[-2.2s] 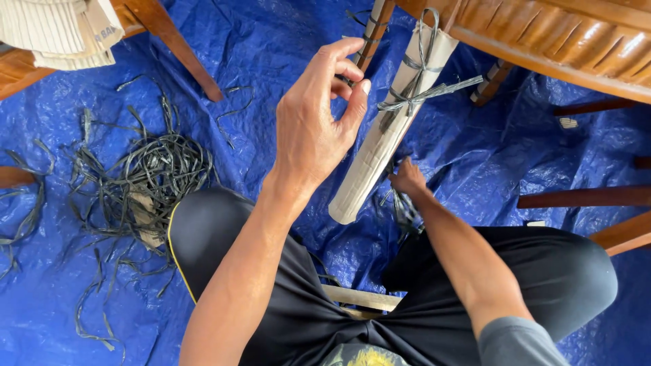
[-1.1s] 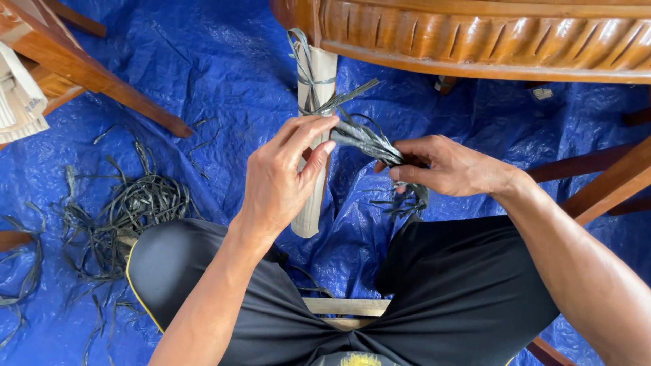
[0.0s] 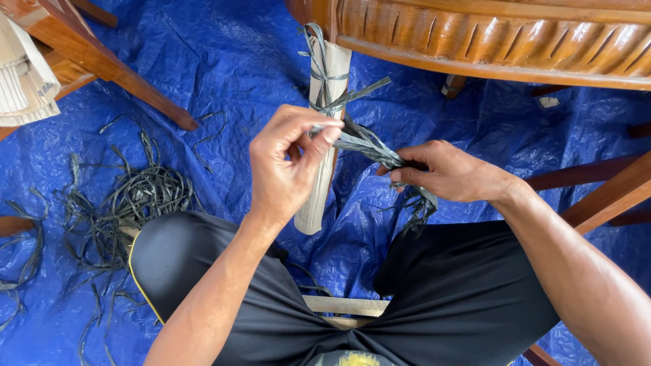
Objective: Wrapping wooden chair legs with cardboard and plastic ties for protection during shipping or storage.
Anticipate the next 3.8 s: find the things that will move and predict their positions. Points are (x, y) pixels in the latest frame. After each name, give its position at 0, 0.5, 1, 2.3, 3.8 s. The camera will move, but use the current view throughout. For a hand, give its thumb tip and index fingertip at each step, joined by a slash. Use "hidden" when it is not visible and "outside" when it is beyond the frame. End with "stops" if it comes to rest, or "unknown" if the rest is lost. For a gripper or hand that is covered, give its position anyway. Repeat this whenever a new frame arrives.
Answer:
bundle of grey plastic ties: (401, 169) (428, 174) (424, 230) stops
grey plastic tie strip: (351, 141) (320, 118) (364, 149) (362, 140) (343, 151)
left hand: (339, 134)/(338, 127) (241, 99)/(256, 104) (340, 123)/(351, 127) (313, 154)/(312, 153) (334, 151)/(337, 145)
right hand: (392, 179)/(379, 171) (413, 166)/(421, 169) (388, 166)/(371, 162) (395, 152)/(377, 149) (362, 160)/(344, 148)

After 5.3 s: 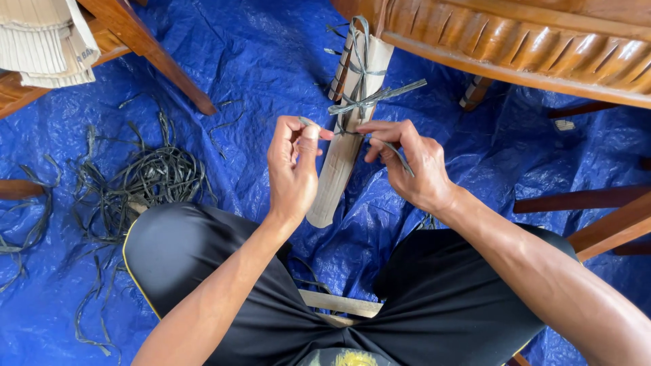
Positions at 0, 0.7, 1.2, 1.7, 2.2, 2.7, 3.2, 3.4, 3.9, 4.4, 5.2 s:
bundle of grey plastic ties: (427, 220) (427, 220) (427, 220) (427, 220) (427, 220) (427, 220) (427, 220) (427, 220) (427, 220) (438, 197) (455, 159)
grey plastic tie strip: (346, 133) (360, 145) (363, 147) (361, 150) (350, 148) (352, 139) (346, 134) (350, 135) (357, 143) (380, 147) (380, 147)
left hand: (310, 126)/(312, 134) (360, 153)/(362, 148) (358, 153)/(350, 146) (346, 145)/(350, 135) (355, 148)/(349, 141) (353, 133)/(349, 133) (344, 122)/(347, 124) (340, 119)/(342, 121) (341, 121)/(341, 119) (330, 119)/(329, 112) (381, 169)/(381, 157)
right hand: (378, 141)/(382, 139) (366, 145)/(361, 136) (367, 146)/(368, 142) (366, 155)/(365, 146) (370, 153)/(365, 139) (370, 143)/(364, 135) (368, 146)/(370, 138) (373, 146)/(378, 140) (396, 151)/(404, 141) (418, 184)/(421, 182) (407, 188)/(406, 186)

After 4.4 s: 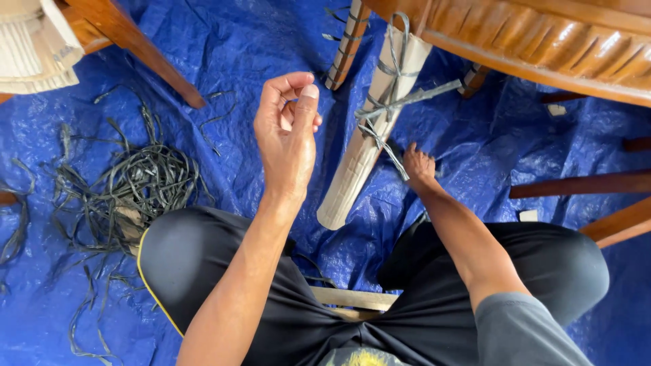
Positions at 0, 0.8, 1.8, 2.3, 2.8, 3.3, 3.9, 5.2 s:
bundle of grey plastic ties: (430, 173) (438, 129) (415, 145) (416, 199) stops
grey plastic tie strip: hidden hidden (347, 111) (332, 107) (416, 122) (355, 123) (355, 149) (348, 140)
left hand: (312, 87)/(310, 80) (373, 139)/(371, 126) (364, 123)/(353, 124) (319, 99)/(313, 97) (314, 91)/(308, 85) (311, 121)/(319, 112) (314, 121)/(304, 120) (351, 124)/(346, 123)
right hand: (409, 152)/(412, 150) (401, 157)/(399, 156) (385, 160)/(394, 158) (402, 123)/(400, 114) (403, 92)/(395, 95) (354, 122)/(347, 123) (361, 184)/(373, 177) (355, 148)/(360, 145)

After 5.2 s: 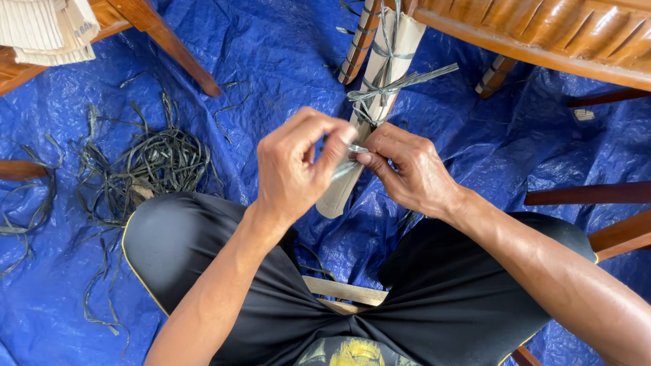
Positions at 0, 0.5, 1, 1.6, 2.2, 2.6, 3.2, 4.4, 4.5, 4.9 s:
grey plastic tie strip: (353, 153) (352, 156) (359, 151) (351, 136) (348, 138) (358, 151) (355, 150) stops
left hand: (354, 137)/(349, 136) (350, 150)/(343, 148) (353, 140)/(357, 157) (310, 112)/(321, 117) (322, 133)/(325, 140) (354, 151)/(355, 146) (346, 158)/(341, 160) (352, 153)/(342, 151) (351, 153)/(340, 152) (349, 150)/(352, 139)
right hand: (361, 161)/(366, 158) (370, 169)/(361, 154) (373, 164)/(363, 152) (393, 157)/(396, 155) (368, 147)/(371, 138) (363, 149)/(360, 139) (364, 143)/(368, 143) (364, 154)/(364, 143) (362, 152)/(363, 144) (365, 152)/(371, 147)

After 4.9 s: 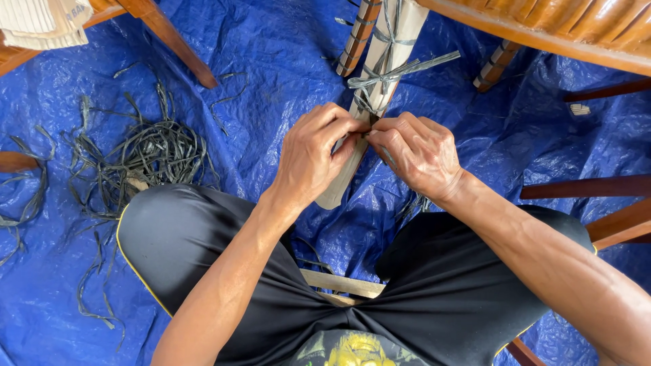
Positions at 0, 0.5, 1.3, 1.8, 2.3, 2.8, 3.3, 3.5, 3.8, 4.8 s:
bundle of grey plastic ties: (415, 203) (415, 203) (424, 176) (426, 155) (462, 126) (452, 130) (459, 124) (461, 122) (464, 122) (497, 121)
grey plastic tie strip: (368, 134) (374, 136) (389, 147) stops
left hand: (356, 138)/(359, 126) (349, 127)/(347, 125) (343, 124)/(341, 107) (344, 122)/(342, 105) (339, 109)/(341, 96) (398, 114)/(397, 107) (396, 106)/(393, 71) (396, 93)/(373, 51) (412, 104)/(408, 92) (249, 6)/(261, 12)
right hand: (372, 141)/(379, 135) (391, 151)/(394, 145) (421, 169)/(434, 150) (415, 144)/(419, 139) (440, 130)/(437, 137) (431, 145)/(418, 161) (444, 134)/(427, 152) (451, 129)/(433, 147) (453, 126)/(434, 144) (478, 122)/(494, 118)

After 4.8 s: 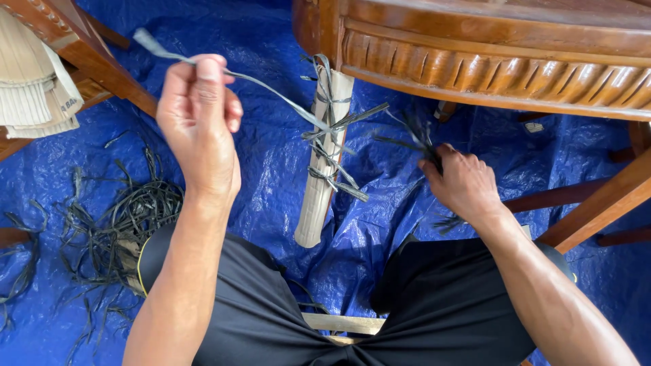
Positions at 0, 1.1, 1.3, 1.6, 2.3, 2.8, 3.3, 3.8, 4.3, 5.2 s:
bundle of grey plastic ties: (433, 159) (408, 188) stops
grey plastic tie strip: (259, 83) (345, 185) (348, 191) (348, 191) (340, 191) (331, 185) (334, 199) (331, 195) (330, 188) (329, 177)
left hand: (215, 68)/(227, 72) (307, 172)/(318, 163) (309, 172)/(309, 171) (307, 180)/(304, 182) (316, 194)/(310, 196) (331, 205)/(326, 206) (329, 187)/(324, 191) (326, 184)/(321, 188) (326, 182)/(318, 188) (299, 158)/(311, 167)
right hand: (422, 158)/(434, 154) (349, 182)/(347, 182) (357, 192)/(356, 198) (355, 203)/(360, 201) (350, 205)/(345, 192) (340, 195)/(341, 186) (344, 206)/(337, 198) (339, 203)/(333, 193) (343, 198)/(335, 188) (348, 191)/(357, 191)

